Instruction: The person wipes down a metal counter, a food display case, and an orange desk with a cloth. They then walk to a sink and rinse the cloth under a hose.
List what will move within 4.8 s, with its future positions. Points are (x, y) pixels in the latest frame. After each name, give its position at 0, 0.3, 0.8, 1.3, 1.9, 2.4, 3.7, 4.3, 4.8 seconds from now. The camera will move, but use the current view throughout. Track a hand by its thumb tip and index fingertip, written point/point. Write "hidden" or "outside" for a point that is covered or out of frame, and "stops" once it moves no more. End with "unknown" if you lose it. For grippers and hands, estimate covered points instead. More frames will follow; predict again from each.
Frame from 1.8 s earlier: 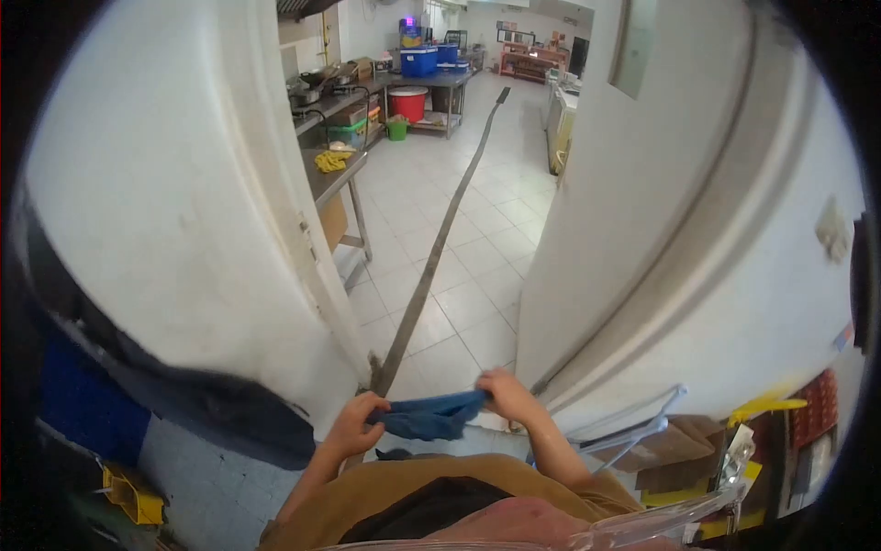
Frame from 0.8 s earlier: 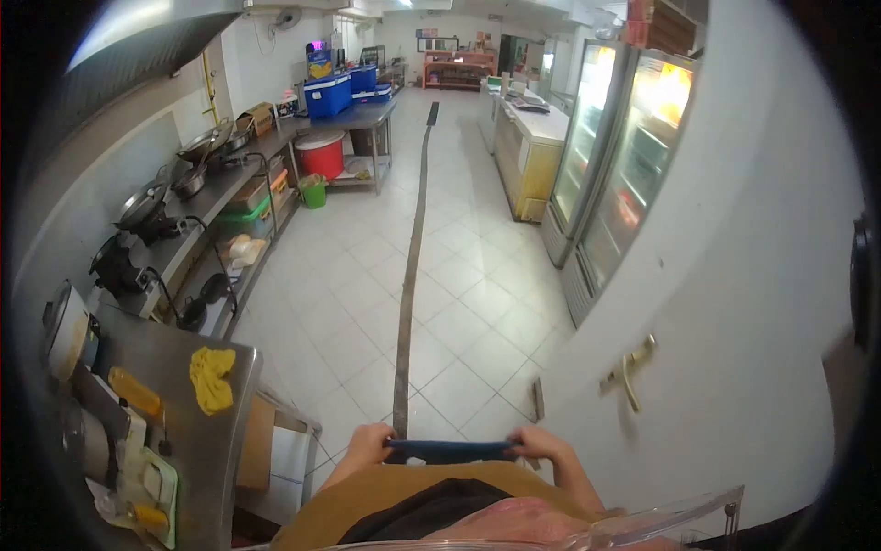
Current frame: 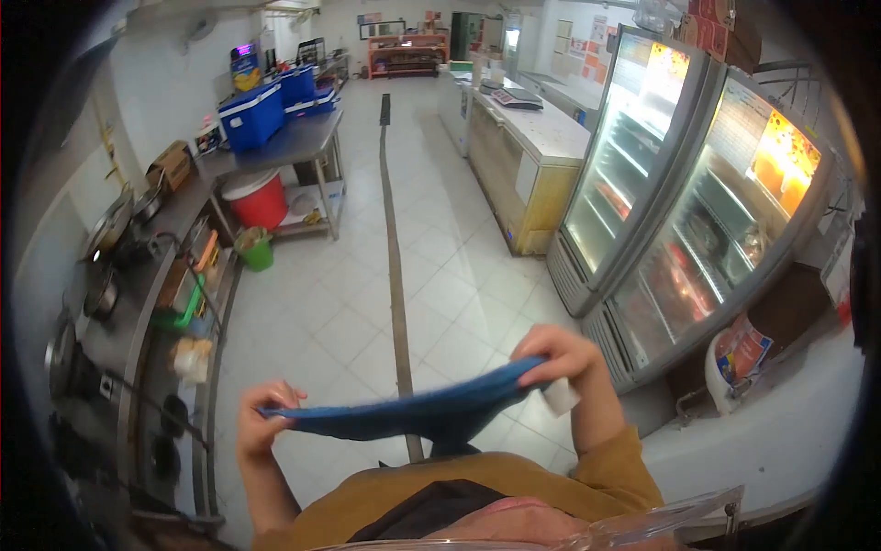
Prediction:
blue cloth: (420, 412) (421, 253) (399, 175) (428, 129) (400, 96) (410, 89) (389, 69) (373, 66) (353, 63)
left hand: (293, 418)/(290, 414) (373, 221)/(391, 223) (356, 179)/(365, 183) (403, 130)/(406, 134) (377, 100)/(376, 102) (394, 88)/(395, 89) (377, 71)/(376, 72) (362, 68)/(362, 70) (344, 65)/(345, 66)
right hand: (524, 386)/(516, 380) (447, 220)/(438, 225) (417, 155)/(410, 158) (444, 117)/(438, 119) (415, 87)/(410, 88) (427, 85)/(424, 90) (397, 65)/(397, 68) (381, 63)/(380, 65) (358, 61)/(357, 63)

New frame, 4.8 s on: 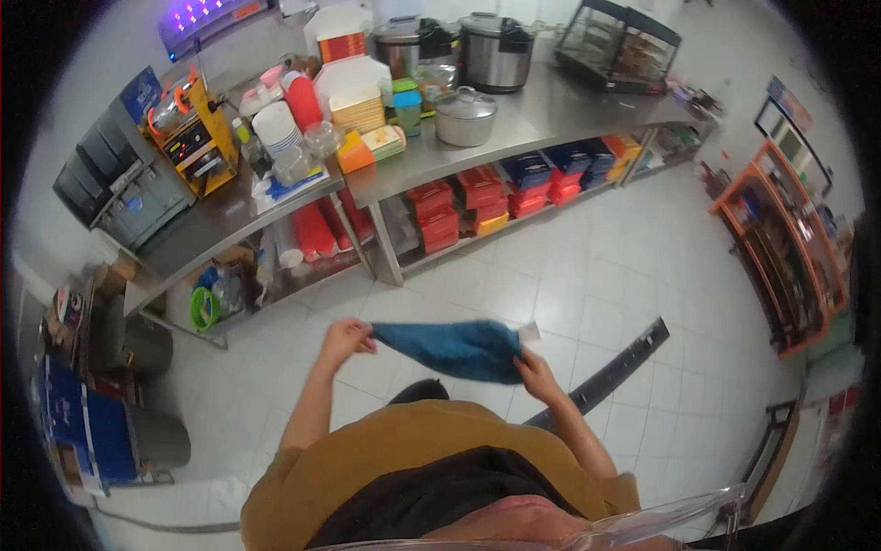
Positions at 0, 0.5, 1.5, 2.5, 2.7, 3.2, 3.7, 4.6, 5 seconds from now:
blue cloth: (454, 349) (402, 166) (511, 136) (478, 112) (496, 113) (587, 119) (517, 116) (549, 100) (604, 108)
left hand: (369, 327)/(370, 333) (350, 155)/(340, 156) (521, 146)/(516, 142) (464, 103)/(453, 101) (490, 107)/(477, 105) (594, 113)/(587, 108) (504, 112)/(491, 107) (547, 92)/(535, 91) (608, 103)/(602, 99)
right hand: (513, 359)/(509, 351) (435, 129)/(438, 118) (523, 146)/(520, 137) (467, 100)/(459, 96) (491, 105)/(483, 100) (594, 115)/(592, 110) (505, 111)/(496, 107) (546, 95)/(538, 90) (609, 105)/(607, 100)

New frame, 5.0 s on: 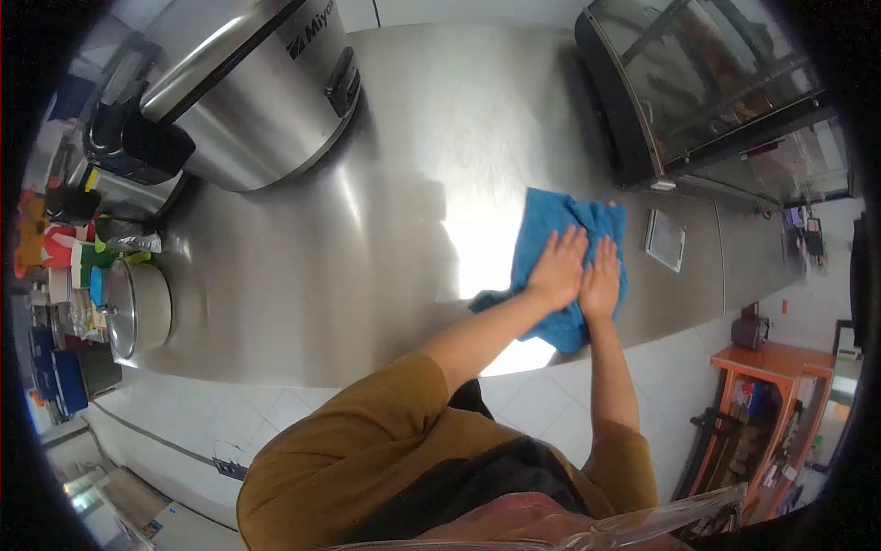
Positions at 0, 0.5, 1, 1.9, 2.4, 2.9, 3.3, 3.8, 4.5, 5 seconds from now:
blue cloth: (564, 269) (278, 327) (273, 338) (425, 108) (456, 72) (556, 126) (594, 296) (336, 272) (585, 287) (660, 249)
small silver digital scale: (665, 240) (665, 240) (665, 240) (665, 240) (665, 240) (665, 240) (665, 240) (665, 240) (665, 240) (699, 273)
left hand: (583, 268)/(584, 238) (266, 324)/(243, 300) (277, 357)/(258, 333) (418, 83)/(400, 68) (461, 42)/(447, 29) (580, 130)/(578, 109) (608, 312)/(621, 290) (317, 273)/(293, 252) (583, 282)/(575, 249) (680, 242)/(679, 217)
right hand: (588, 265)/(602, 240) (261, 323)/(261, 289) (275, 365)/(268, 333) (426, 81)/(423, 65) unknown

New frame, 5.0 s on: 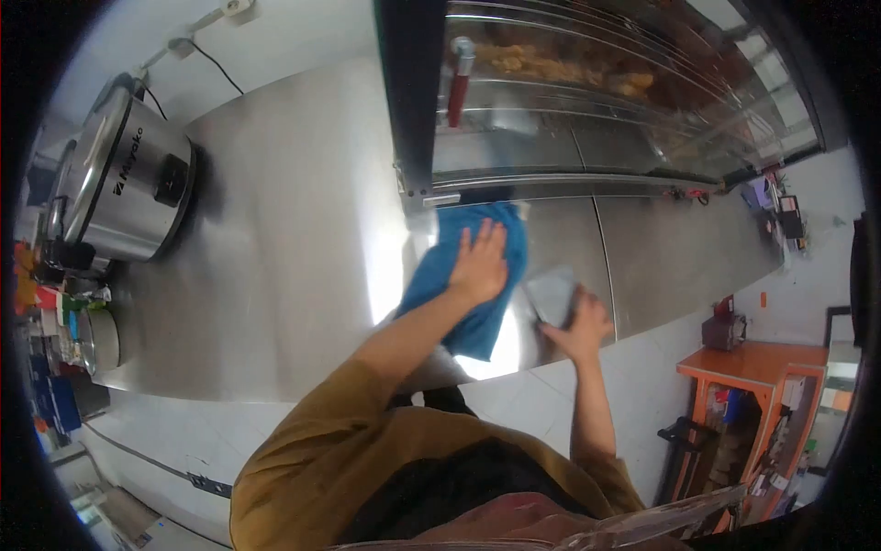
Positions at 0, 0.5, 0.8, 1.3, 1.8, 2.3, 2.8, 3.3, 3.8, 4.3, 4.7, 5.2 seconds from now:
blue cloth: (467, 275) (464, 363) (416, 357) (417, 334) (589, 270) (571, 303) (457, 310) (624, 289) (558, 300) (543, 336) (529, 273) (479, 344)
small silver digital scale: (552, 296) (477, 280) (331, 254) (295, 242) stops
left hand: (501, 262)/(500, 230) (501, 381)/(518, 353) (435, 381)/(443, 353) (415, 309)/(403, 277) (610, 237)/(605, 211) (566, 297)/(558, 266) (441, 279)/(413, 256) (641, 275)/(639, 248) (555, 276)/(549, 246) (544, 342)/(535, 311) (530, 235)/(519, 208) unknown
right hand: (547, 329)/(584, 287) (481, 309)/(504, 276) (323, 283)/(337, 234) (421, 316)/(418, 288) (613, 237)/(617, 218) (571, 300)/(575, 271) (440, 286)/(429, 259) (642, 275)/(646, 255) (559, 277)/(558, 249) (547, 342)/(543, 313) (531, 238)/(526, 210) (464, 351)/(456, 321)

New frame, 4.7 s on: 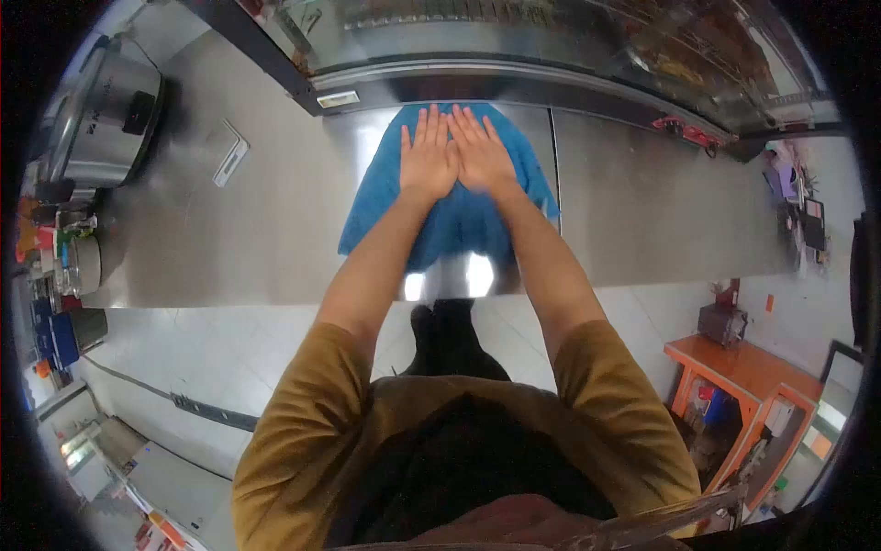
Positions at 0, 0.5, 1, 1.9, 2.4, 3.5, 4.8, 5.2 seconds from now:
blue cloth: (449, 186) (373, 259) (542, 247) (641, 223) (326, 218) (339, 236) (594, 180) (696, 201)
right hand: (453, 144)/(449, 113) (352, 264)/(347, 230) (551, 227)/(545, 196) (638, 201)/(642, 174) (297, 192)/(293, 161) (328, 227)/(313, 207) (587, 162)/(575, 134) (708, 182)/(703, 163)

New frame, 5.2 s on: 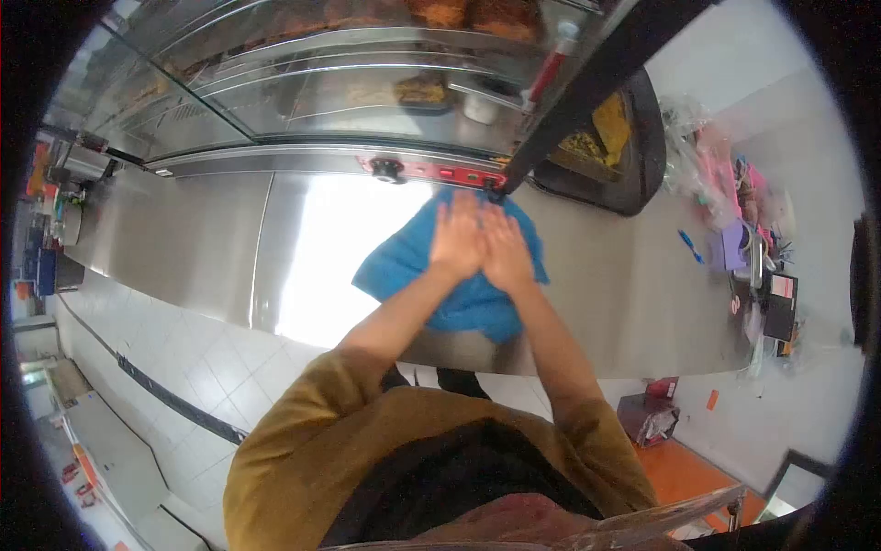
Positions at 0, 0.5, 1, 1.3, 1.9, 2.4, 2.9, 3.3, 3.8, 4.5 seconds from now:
blue cloth: (456, 263) (452, 271) (381, 242) (442, 314) (438, 306) (438, 275) (305, 287) (339, 304) (617, 337) (478, 307)
left hand: (481, 233)/(475, 201) (452, 257)/(444, 217) (368, 228)/(347, 200) (449, 321)/(434, 278) (441, 304)/(436, 264) (455, 232)/(450, 195) (274, 274)/(258, 252) (318, 307)/(299, 280) (636, 347)/(642, 316) (458, 297)/(442, 264)
right hand: (484, 237)/(485, 211) (454, 262)/(453, 226) (371, 234)/(359, 204) (449, 320)/(442, 284) (446, 303)/(448, 268) (453, 233)/(456, 201) (272, 277)/(267, 246) (318, 311)/(309, 282) (633, 346)/(644, 323) (454, 303)/(454, 267)

